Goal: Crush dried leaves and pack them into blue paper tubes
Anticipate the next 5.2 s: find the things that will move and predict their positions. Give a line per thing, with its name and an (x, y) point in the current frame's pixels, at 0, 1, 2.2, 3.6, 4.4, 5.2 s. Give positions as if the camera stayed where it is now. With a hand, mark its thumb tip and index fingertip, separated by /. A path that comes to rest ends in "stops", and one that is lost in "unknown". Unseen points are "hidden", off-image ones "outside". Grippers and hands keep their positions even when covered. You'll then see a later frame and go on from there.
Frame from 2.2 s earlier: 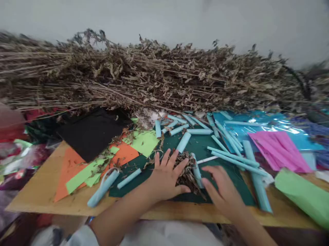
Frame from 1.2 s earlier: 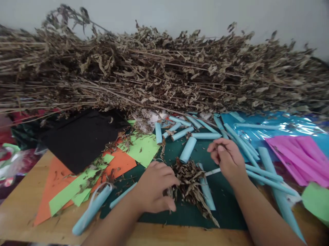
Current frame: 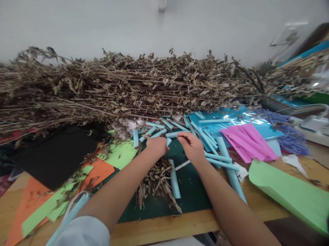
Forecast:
handful of dried leaves: (157, 181) (157, 181) (150, 180) (174, 147) (138, 155) (142, 154)
wide blue paper tube: (168, 142) (148, 243) (122, 218) (108, 195) stops
left hand: (171, 148)/(164, 146) outside (124, 219)/(126, 206) (146, 180)/(149, 177) unknown
right hand: (179, 138)/(177, 136) (145, 188)/(146, 185) (159, 171)/(151, 171) (166, 136)/(168, 133) (131, 146)/(131, 147) (144, 134)/(138, 134)

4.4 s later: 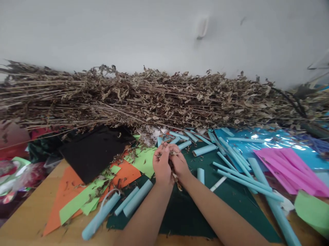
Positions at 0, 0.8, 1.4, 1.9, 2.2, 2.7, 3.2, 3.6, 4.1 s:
handful of dried leaves: (172, 163) (178, 162) (170, 154) (174, 167) (172, 164) (170, 157) (173, 160) (175, 163) (177, 166)
right hand: (169, 152)/(168, 154) (184, 143)/(175, 142) (174, 158)/(170, 142) (177, 165)/(174, 167) (175, 158)/(177, 167) (176, 148)/(167, 141) (173, 149)/(164, 146) (170, 148)/(165, 139) (176, 151)/(170, 138)

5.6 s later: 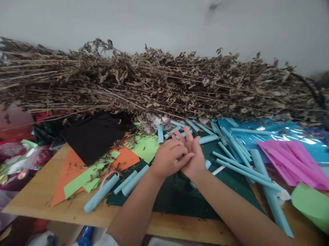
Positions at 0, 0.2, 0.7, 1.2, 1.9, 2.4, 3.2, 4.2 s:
handful of dried leaves: hidden (176, 161) (160, 162) (160, 154) hidden hidden hidden (172, 146)
thin white string loop: hidden hidden hidden (171, 156) (168, 153) (160, 151) hidden hidden
left hand: (190, 152)/(183, 157) (164, 140)/(157, 150) (154, 137)/(150, 144) (160, 154)/(154, 154) (159, 162)/(154, 162) (157, 148)/(155, 147) (149, 137)/(143, 129) (166, 142)/(169, 132)
right hand: (203, 134)/(187, 124) (180, 159)/(176, 140) (168, 166)/(162, 163) (168, 144)/(172, 148) (171, 143)/(171, 144) (182, 137)/(179, 135) (164, 152)/(162, 147) (174, 140)/(169, 135)

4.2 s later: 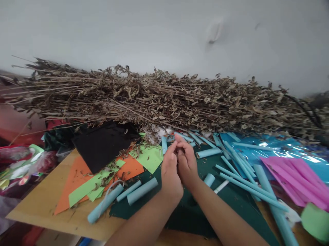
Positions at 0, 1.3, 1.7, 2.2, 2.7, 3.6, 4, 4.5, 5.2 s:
handful of dried leaves: (178, 157) (190, 148) hidden hidden hidden (176, 168) (176, 168) (181, 168) (189, 168)
wide blue paper tube: (142, 191) (142, 191) (142, 191) (142, 191) (142, 191) (152, 183) (149, 201) (153, 172) (165, 178)
left hand: (173, 153)/(175, 144) (200, 143)/(203, 133) (204, 145)/(215, 135) (209, 152)/(215, 150) (193, 139)/(189, 150) (160, 184)/(157, 169) (153, 200)/(155, 198) (165, 173)/(161, 176) (173, 180)/(168, 180)

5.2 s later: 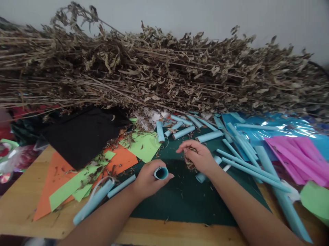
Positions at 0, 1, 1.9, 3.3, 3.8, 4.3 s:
handful of dried leaves: (190, 159) (203, 152) hidden hidden (203, 130) (201, 126)
wide blue paper tube: (161, 174) (144, 157) stops
left hand: (170, 174)/(165, 173) (212, 149)/(215, 142) unknown
right hand: (184, 149)/(181, 149) (208, 142)/(185, 136) (201, 121)/(193, 108) (206, 122)/(200, 92) (224, 118)/(216, 86) (214, 130)/(228, 87)

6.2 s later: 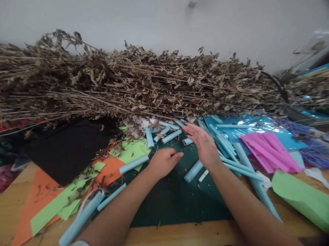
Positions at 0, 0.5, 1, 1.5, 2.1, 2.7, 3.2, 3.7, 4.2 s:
handful of dried leaves: (175, 152) (173, 154) (173, 154) (179, 157) (186, 155) (187, 149) (180, 151) (179, 154) (177, 156)
wide blue paper tube: (134, 164) (144, 159) (146, 159) (156, 173) (158, 178) (162, 178) (161, 177) (161, 177) (148, 166)
left hand: (183, 153)/(177, 163) (147, 157)/(143, 147) (150, 162)/(148, 156) (162, 175)/(163, 168) (164, 178)/(166, 173) (167, 178)/(169, 178) (167, 179)/(168, 176) (166, 179)/(167, 174) (152, 164)/(151, 163)
right hand: (201, 133)/(189, 125) (178, 164)/(173, 149) (180, 158)/(176, 153) (183, 160)/(175, 150) (187, 155)/(179, 150) (178, 145)/(189, 154) (181, 150)/(176, 149) (182, 148)/(189, 159) (176, 157)/(170, 150)

